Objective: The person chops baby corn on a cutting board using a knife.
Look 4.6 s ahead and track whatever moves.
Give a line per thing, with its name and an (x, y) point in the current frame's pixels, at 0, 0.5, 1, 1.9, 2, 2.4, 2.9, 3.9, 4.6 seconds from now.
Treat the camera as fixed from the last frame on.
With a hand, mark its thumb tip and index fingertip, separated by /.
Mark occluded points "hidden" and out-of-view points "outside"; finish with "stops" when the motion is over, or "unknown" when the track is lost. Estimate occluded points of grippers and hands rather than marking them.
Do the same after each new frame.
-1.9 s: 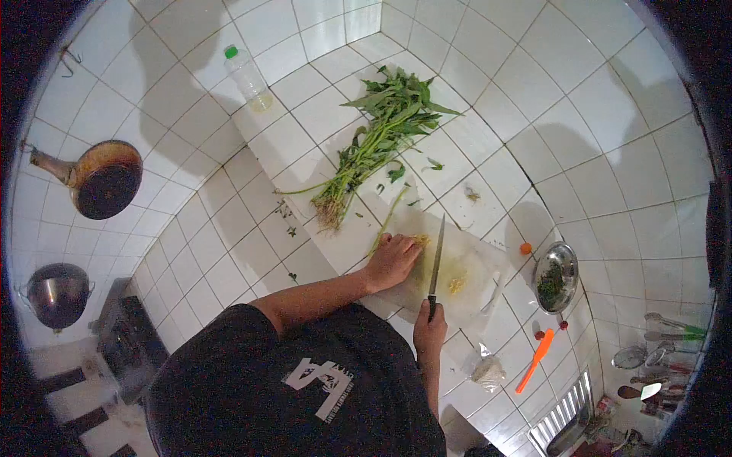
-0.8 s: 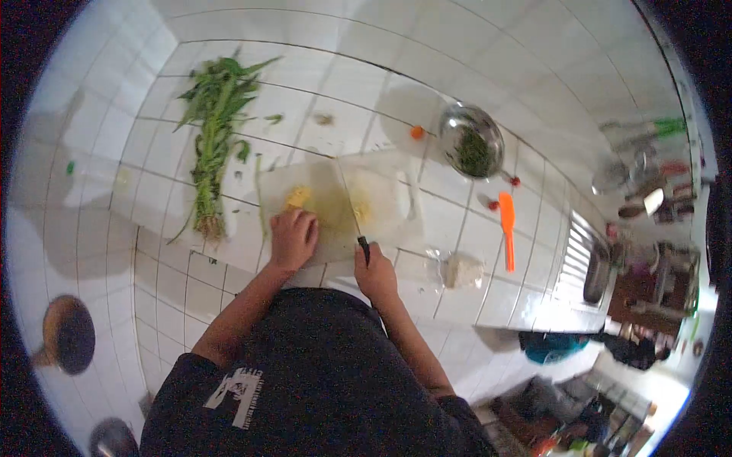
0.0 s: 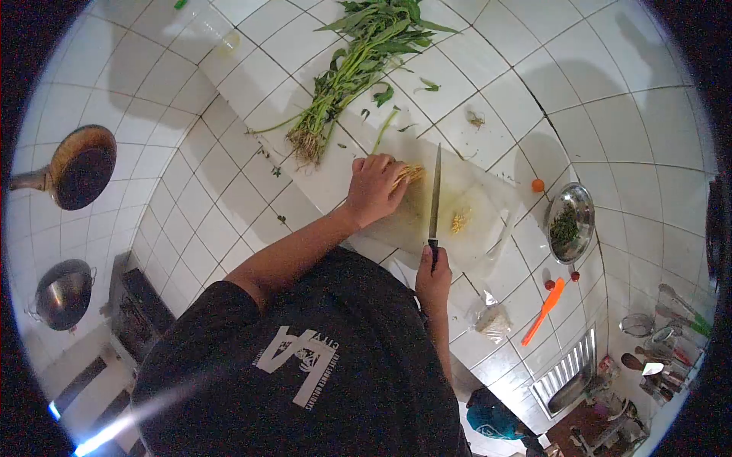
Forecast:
left hand: (405, 182)/(403, 166) (399, 183)/(396, 172) (399, 175)/(397, 170) (409, 207)/(411, 194) (411, 213)/(413, 199) (419, 210)/(429, 197) (426, 209)/(432, 200) stops

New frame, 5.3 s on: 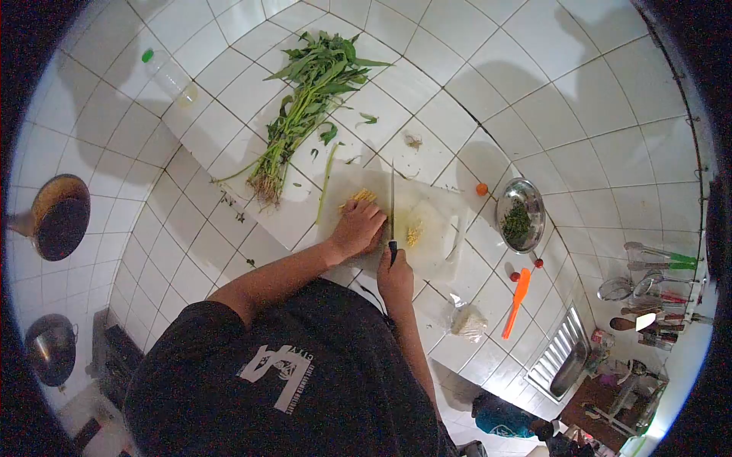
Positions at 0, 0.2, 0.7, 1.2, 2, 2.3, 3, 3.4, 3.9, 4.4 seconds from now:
black-handled kitchen knife: (392, 213) (394, 213) (393, 206) (392, 207) (388, 207) (409, 222) (393, 226) stops
right hand: (385, 248)/(392, 259) (389, 249)/(396, 260) (387, 241)/(393, 250) (384, 243)/(390, 254) (381, 240)/(389, 252) (398, 256)/(403, 268) (394, 259)/(395, 271) stops

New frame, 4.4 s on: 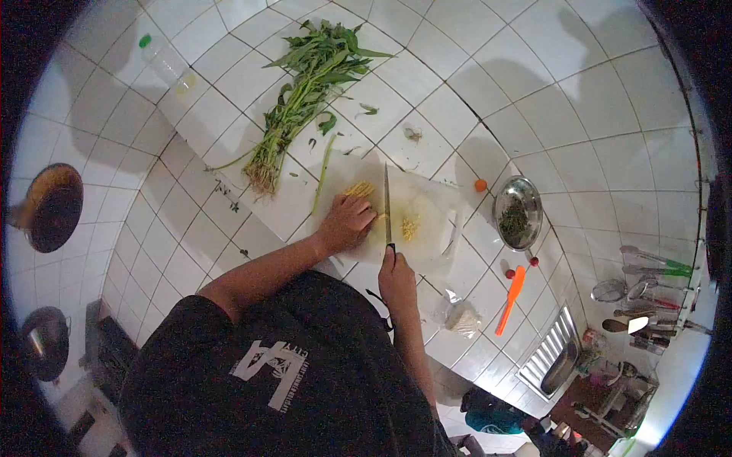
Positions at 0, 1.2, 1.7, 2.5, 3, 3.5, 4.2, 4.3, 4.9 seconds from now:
black-handled kitchen knife: (388, 215) (388, 213) (387, 209) (412, 221) (381, 214) (383, 210) (384, 212) (383, 212) (379, 207)
right hand: (388, 251)/(391, 262) (386, 247)/(386, 260) (388, 240)/(384, 258) (401, 256)/(401, 267) (378, 250)/(381, 260) (384, 243)/(387, 257) (385, 246)/(387, 261) (384, 246)/(385, 260) (375, 241)/(379, 252)

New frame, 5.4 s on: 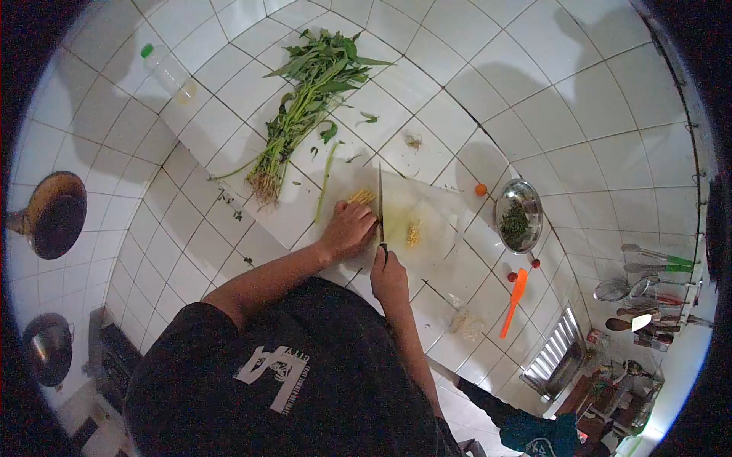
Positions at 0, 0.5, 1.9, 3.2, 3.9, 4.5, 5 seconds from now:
black-handled kitchen knife: (381, 215) (380, 220) (381, 214) (379, 230) (403, 235) (402, 234) (397, 233)
left hand: (372, 227)/(372, 220) (372, 226)/(371, 220) (370, 226)/(372, 216) (354, 215)/(353, 212) (379, 212)/(378, 201) (378, 211)/(375, 205) (373, 218)/(371, 210)
right hand: (378, 251)/(383, 260) (378, 255)/(383, 266) (383, 250)/(384, 262) (384, 266)/(384, 279) (397, 270)/(392, 283) stops

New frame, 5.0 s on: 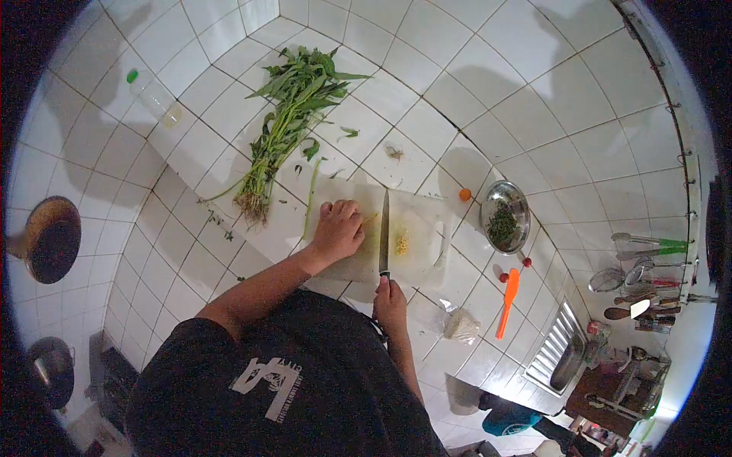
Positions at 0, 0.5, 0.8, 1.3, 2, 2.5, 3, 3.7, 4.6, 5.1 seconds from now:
black-handled kitchen knife: (384, 243) (403, 245) (378, 233) (377, 235) (373, 225) (372, 228) (371, 233) (370, 225) (399, 239) (390, 237)
right hand: (383, 278)/(379, 291) (396, 277)/(391, 290) (378, 269)/(379, 280) (376, 271)/(381, 282) (370, 258)/(376, 268) (366, 260)/(373, 270) (366, 267)/(372, 280) (369, 260)/(376, 270) (395, 269)/(398, 279) (387, 274)/(395, 261)

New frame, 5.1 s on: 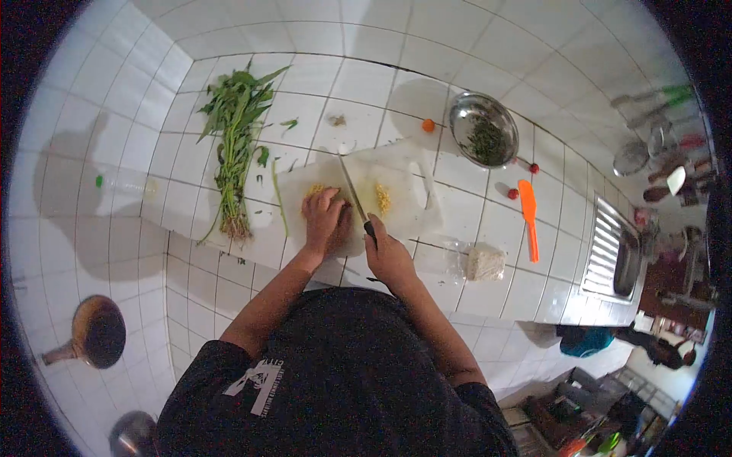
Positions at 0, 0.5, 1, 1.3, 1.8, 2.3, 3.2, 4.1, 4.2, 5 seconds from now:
black-handled kitchen knife: (357, 201) (350, 194) (345, 196) (346, 194) (343, 190) (370, 190) (346, 199) (342, 193) stops
right hand: (368, 238)/(373, 222) (361, 237)/(362, 210) (355, 237)/(357, 211) (355, 234)/(357, 207) (353, 233)/(356, 206) (374, 232)/(381, 206) (356, 237)/(358, 211) (353, 235)/(355, 202) (351, 236)/(354, 204) (350, 239)/(350, 199)

